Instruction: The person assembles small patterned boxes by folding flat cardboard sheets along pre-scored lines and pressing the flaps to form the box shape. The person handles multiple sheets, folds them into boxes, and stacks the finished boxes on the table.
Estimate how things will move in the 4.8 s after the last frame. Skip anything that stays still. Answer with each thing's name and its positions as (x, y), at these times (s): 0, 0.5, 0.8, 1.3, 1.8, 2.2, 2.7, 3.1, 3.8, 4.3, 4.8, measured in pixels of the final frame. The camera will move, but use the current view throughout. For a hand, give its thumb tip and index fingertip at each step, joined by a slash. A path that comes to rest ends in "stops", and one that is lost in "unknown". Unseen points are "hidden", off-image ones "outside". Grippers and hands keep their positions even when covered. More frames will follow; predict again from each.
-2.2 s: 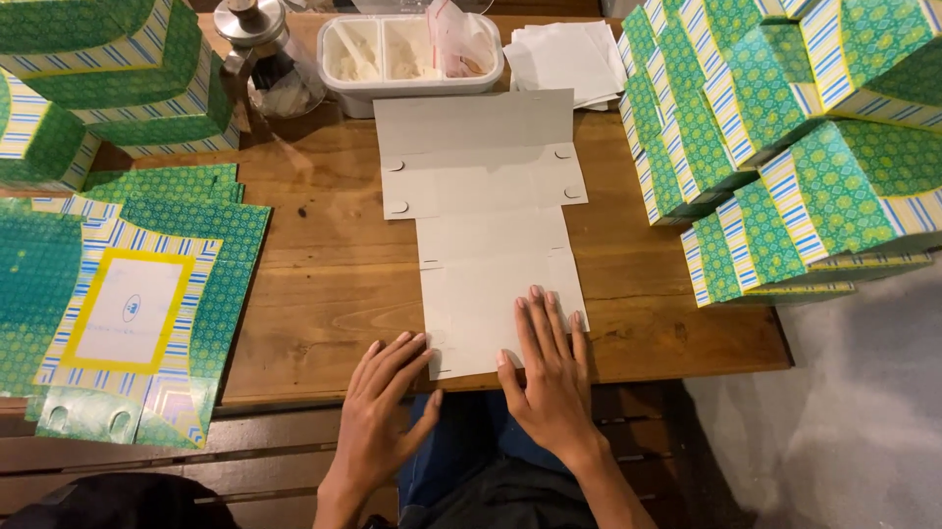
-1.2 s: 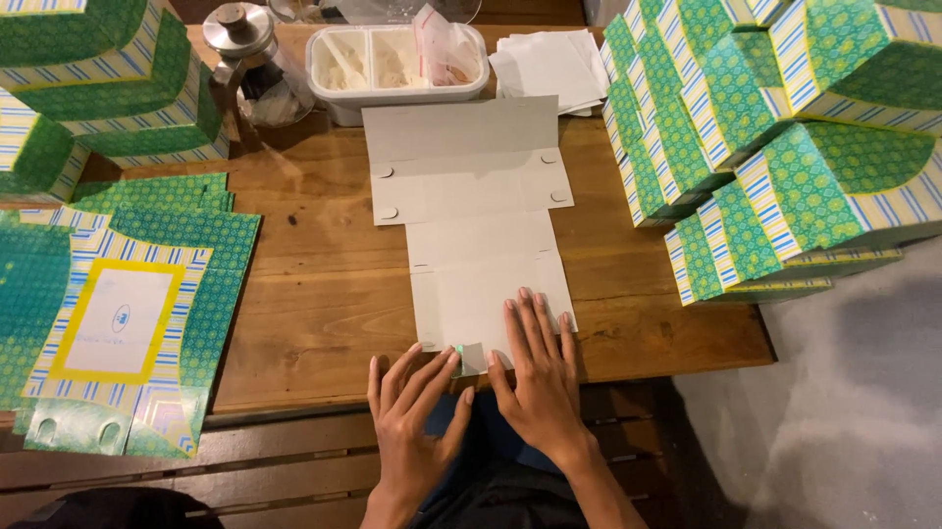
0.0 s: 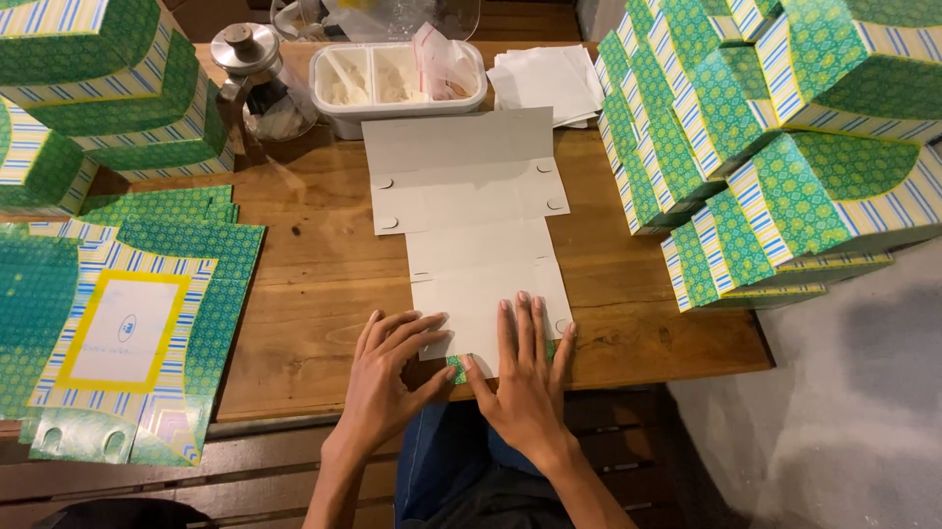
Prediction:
left hand: (456, 368)/(447, 336) (457, 381)/(450, 336) (453, 356)/(449, 337) (454, 361)/(447, 337) (458, 375)/(449, 336) (452, 350)/(446, 336) (459, 378)/(459, 345) (447, 372)/(468, 348) (450, 350)/(429, 350) (482, 364)/(459, 334) (553, 396)/(519, 325)
right hand: (465, 361)/(503, 300) (466, 361)/(503, 301) (466, 360)/(503, 301) (466, 360)/(503, 302) (466, 361)/(503, 302) (466, 360)/(503, 302) (466, 362)/(503, 301) (537, 353)/(508, 329) (555, 337)/(579, 344) (549, 339)/(559, 325) (546, 358)/(544, 326)

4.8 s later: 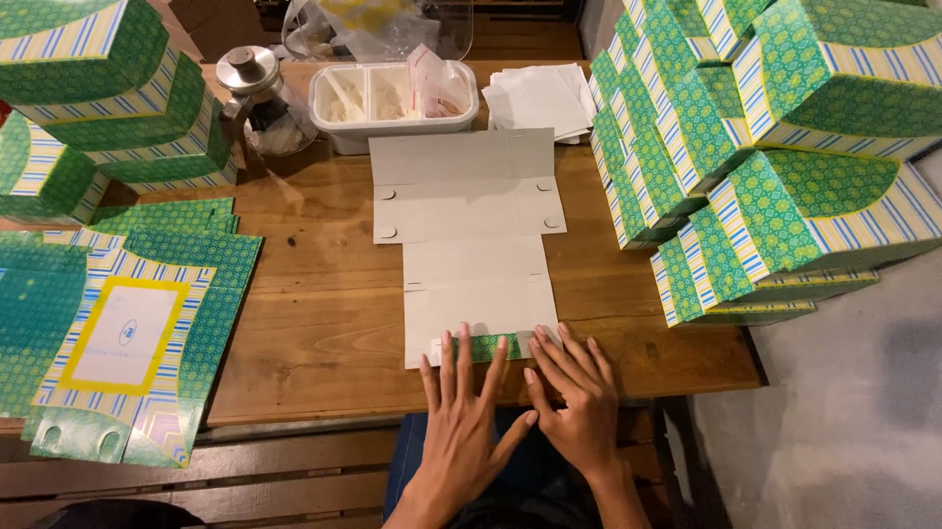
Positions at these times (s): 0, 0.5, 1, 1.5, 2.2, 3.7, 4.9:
left hand: (536, 411)/(502, 339) (536, 411)/(516, 344) (534, 415)/(512, 345) (530, 408)/(515, 345) (532, 408)/(516, 346) (529, 407)/(515, 346) (487, 441)/(459, 336)
right hand: (529, 372)/(528, 340) (525, 378)/(524, 332) (508, 349)/(518, 298) (517, 377)/(523, 328) (514, 364)/(522, 317) (513, 365)/(517, 316) (464, 402)/(455, 347)

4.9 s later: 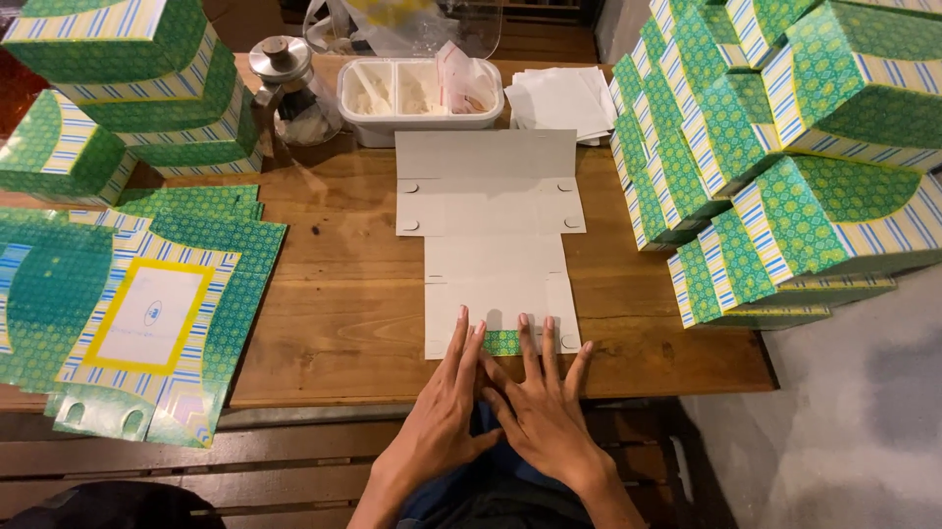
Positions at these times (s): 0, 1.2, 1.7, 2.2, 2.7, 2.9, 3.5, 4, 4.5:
left hand: (505, 431)/(483, 326) (494, 416)/(459, 342) (490, 405)/(463, 327) (492, 434)/(459, 350) (487, 401)/(458, 324) (478, 393)/(456, 317) (486, 431)/(459, 347) (484, 433)/(460, 343) (489, 405)/(463, 328)
right hand: (484, 392)/(477, 338) (484, 391)/(472, 341) (484, 389)/(474, 341) (483, 389)/(474, 341) (483, 389)/(474, 341) (482, 390)/(474, 341) (483, 389)/(474, 340) (482, 389)/(475, 339) (508, 373)/(504, 334)

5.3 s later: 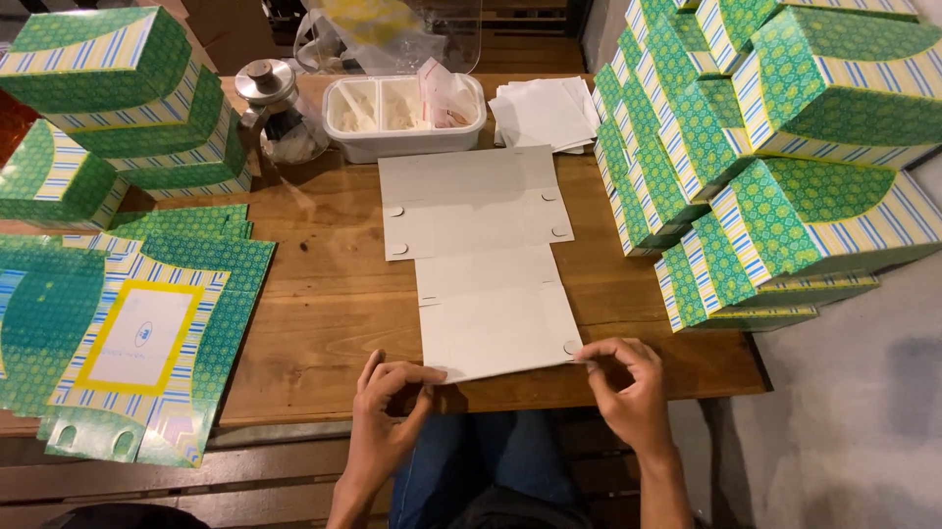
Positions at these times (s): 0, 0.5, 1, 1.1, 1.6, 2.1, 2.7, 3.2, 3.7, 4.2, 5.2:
left hand: (431, 387)/(442, 381) (451, 391)/(470, 402) (497, 390)/(480, 374) (514, 388)/(503, 357) (545, 393)/(520, 325) (544, 392)/(522, 329) stops
right hand: (593, 365)/(578, 361) (574, 360)/(559, 378) (562, 358)/(567, 338) (566, 356)/(567, 339) (548, 353)/(538, 341) (537, 388)/(530, 351) (530, 374)/(532, 329) (521, 329)/(526, 285) (514, 326)/(520, 281) (531, 382)/(533, 334) (515, 312)/(518, 271)

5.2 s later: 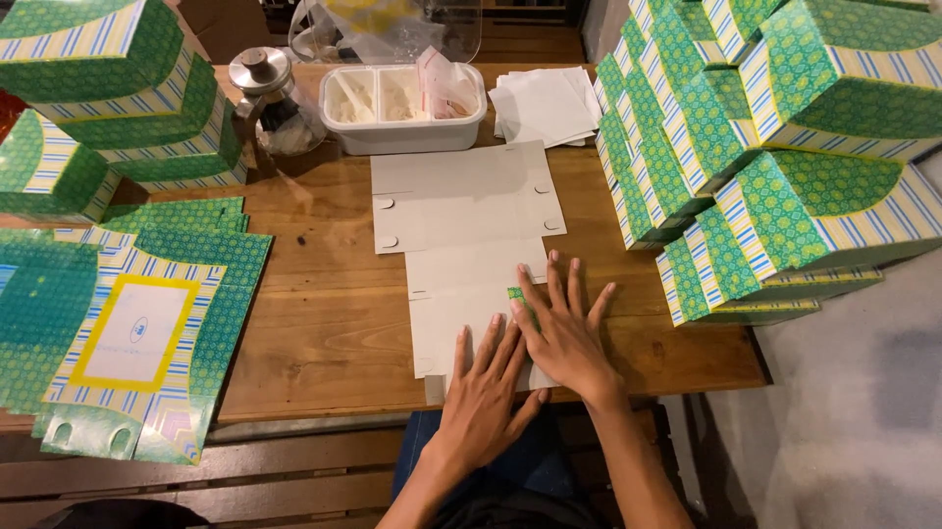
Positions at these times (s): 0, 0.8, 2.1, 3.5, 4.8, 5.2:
left hand: (547, 391)/(529, 327) (544, 393)/(531, 329) (474, 378)/(441, 321) (432, 382)/(438, 354) (472, 341)/(446, 294) (477, 348)/(446, 298)
right hand: (515, 307)/(518, 265) (531, 375)/(533, 327) (489, 324)/(524, 275) (465, 361)/(454, 320) stops

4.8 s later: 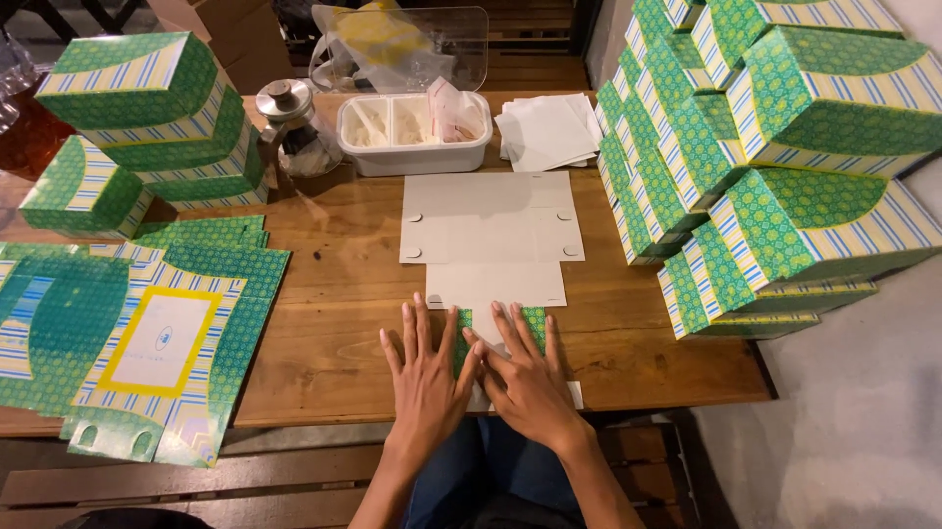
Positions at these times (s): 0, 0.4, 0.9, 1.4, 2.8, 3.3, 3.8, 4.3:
flat cardboard box sheet, white inside and green patterned outside: (495, 281) (495, 282) (494, 281) (495, 280) (495, 281) (496, 282) (489, 305) (508, 302)
left hand: (480, 349)/(455, 304) (484, 357)/(455, 308) (488, 422)/(458, 364) (484, 384)/(453, 329) (479, 417)/(452, 360) (476, 343)/(461, 301) (429, 365)/(453, 337) (436, 343)/(412, 340)
right hand: (477, 367)/(465, 329) (478, 367)/(466, 326) (474, 367)/(464, 328) (474, 372)/(463, 330) (474, 367)/(464, 330) (476, 370)/(469, 328) (566, 350)/(544, 330) (617, 330)/(604, 305)

